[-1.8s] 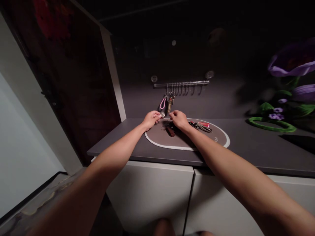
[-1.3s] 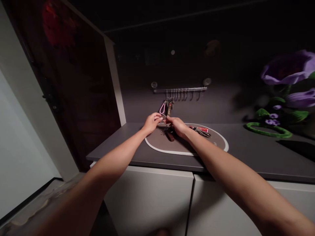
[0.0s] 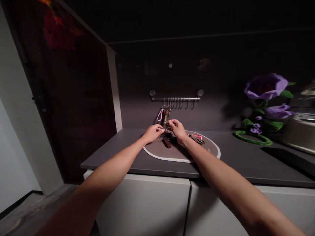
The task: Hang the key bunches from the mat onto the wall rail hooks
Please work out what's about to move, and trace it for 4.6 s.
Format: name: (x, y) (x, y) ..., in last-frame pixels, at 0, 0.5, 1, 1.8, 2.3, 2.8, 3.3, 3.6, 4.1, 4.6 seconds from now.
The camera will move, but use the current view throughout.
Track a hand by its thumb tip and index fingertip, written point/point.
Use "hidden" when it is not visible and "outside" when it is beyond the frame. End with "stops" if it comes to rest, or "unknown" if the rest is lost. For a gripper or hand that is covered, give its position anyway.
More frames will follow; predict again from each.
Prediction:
small silver key bunch: (166, 128) (172, 119) (172, 110) (171, 111) stops
left hand: (164, 131)/(164, 130) (162, 130)/(164, 132) (162, 130)/(164, 133) (162, 130)/(163, 132) (159, 128)/(161, 130) (158, 127)/(160, 127) (161, 128)/(164, 128) (162, 132)/(165, 131) (162, 133)/(163, 134) (163, 128)/(163, 129)
right hand: (168, 120)/(168, 123) (173, 112)/(173, 115) (174, 102)/(173, 105) (172, 106)/(171, 108) unknown

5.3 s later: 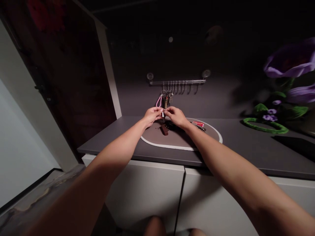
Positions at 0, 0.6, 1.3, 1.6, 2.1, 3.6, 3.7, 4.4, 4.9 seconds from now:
shiny silver keys on a ring: (163, 114) (164, 114) (174, 101) (174, 93) (173, 94) (172, 96) stops
left hand: (164, 109)/(164, 110) (165, 110)/(165, 110) (165, 112)/(165, 117) (166, 112)/(165, 118) (166, 112)/(165, 117) (165, 115)/(166, 116) (166, 117)/(167, 117) (168, 121)/(169, 122) (168, 118)/(168, 120)
right hand: (165, 112)/(164, 113) (166, 111)/(166, 112) (176, 98)/(176, 99) (177, 89)/(176, 90) (176, 90)/(174, 91) (176, 103)/(175, 103) (175, 108)/(174, 109) (174, 119)/(172, 119) (172, 120)/(171, 119)

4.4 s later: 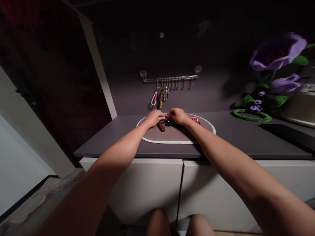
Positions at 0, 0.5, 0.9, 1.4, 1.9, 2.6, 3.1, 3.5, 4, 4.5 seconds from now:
black-headed key bunch: (166, 121) (165, 120) (164, 116) (163, 112) (163, 113) (167, 110) (171, 100) (172, 91) (171, 91) (171, 94)
left hand: (165, 118)/(166, 118) (164, 115)/(165, 117) (163, 111)/(164, 112) (163, 108)/(163, 109) (164, 107)/(163, 109) (163, 110)/(164, 111) stops
right hand: (170, 115)/(168, 115) (168, 116)/(167, 116) (168, 116)/(167, 115) (166, 111)/(164, 110) (166, 110)/(165, 111) (169, 106)/(169, 108) (172, 95)/(172, 98) (174, 85)/(173, 87) (174, 86)/(172, 87) (174, 89)/(172, 90)

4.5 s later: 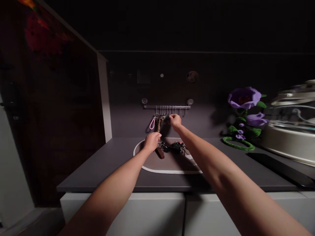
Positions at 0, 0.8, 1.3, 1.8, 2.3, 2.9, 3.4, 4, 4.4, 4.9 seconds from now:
dark round-headed key bunch: hidden hidden hidden (162, 145) (160, 144) (160, 142) (163, 136) (164, 135) stops
left hand: (160, 135)/(161, 138) (162, 133)/(164, 134) (163, 138)/(164, 139) (159, 142)/(161, 140) (157, 143)/(158, 144) (157, 139)/(158, 141) (159, 135)/(160, 137) (162, 136)/(163, 136) stops
right hand: (169, 116)/(168, 116) (170, 121)/(168, 120) (169, 134)/(168, 134) (168, 138)/(167, 138) (168, 138)/(166, 138) (168, 138)/(166, 138) (167, 137)/(165, 135) (166, 137)/(165, 135) (168, 134)/(167, 135) (169, 132)/(168, 134)

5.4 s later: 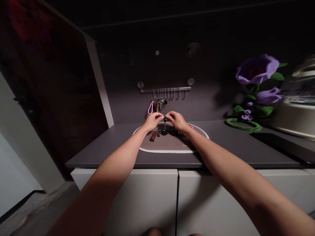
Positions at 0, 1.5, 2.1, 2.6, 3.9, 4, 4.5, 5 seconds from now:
dark round-headed key bunch: (165, 120) (171, 100) (170, 103) stops
left hand: (164, 117)/(165, 117) (161, 115)/(162, 117) (161, 115)/(162, 117) (160, 116)/(161, 117) (163, 130)/(164, 130) (164, 130)/(164, 131) (163, 126)/(163, 127) (162, 120)/(162, 121)
right hand: (166, 116)/(166, 118) (170, 93)/(170, 97) (171, 98)/(171, 99) (171, 99)/(171, 100) (169, 122)/(168, 123) stops

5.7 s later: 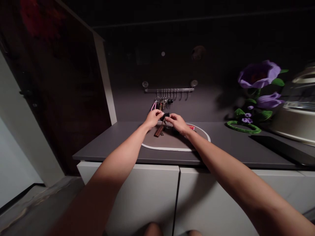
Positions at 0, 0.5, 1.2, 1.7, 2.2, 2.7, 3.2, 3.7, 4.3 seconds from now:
key bunch with brown leather fob: (159, 130) (159, 130) (159, 129) (161, 128) (172, 115) (173, 109) (172, 110) (173, 110) (175, 110)
left hand: (163, 113)/(164, 114) (163, 111)/(163, 113) (165, 109)/(164, 111) (168, 112)/(166, 112) (166, 113)/(167, 116) (167, 118)/(168, 120) (167, 117)/(167, 119) (165, 117)/(166, 119) (162, 116)/(164, 117)
right hand: (166, 117)/(168, 120) (169, 116)/(168, 119) (167, 114)/(167, 114) (170, 113)/(170, 114) (176, 99)/(178, 102) (178, 95)/(179, 97) (177, 97)/(177, 99) (177, 97)/(178, 99) (178, 99)/(179, 97)

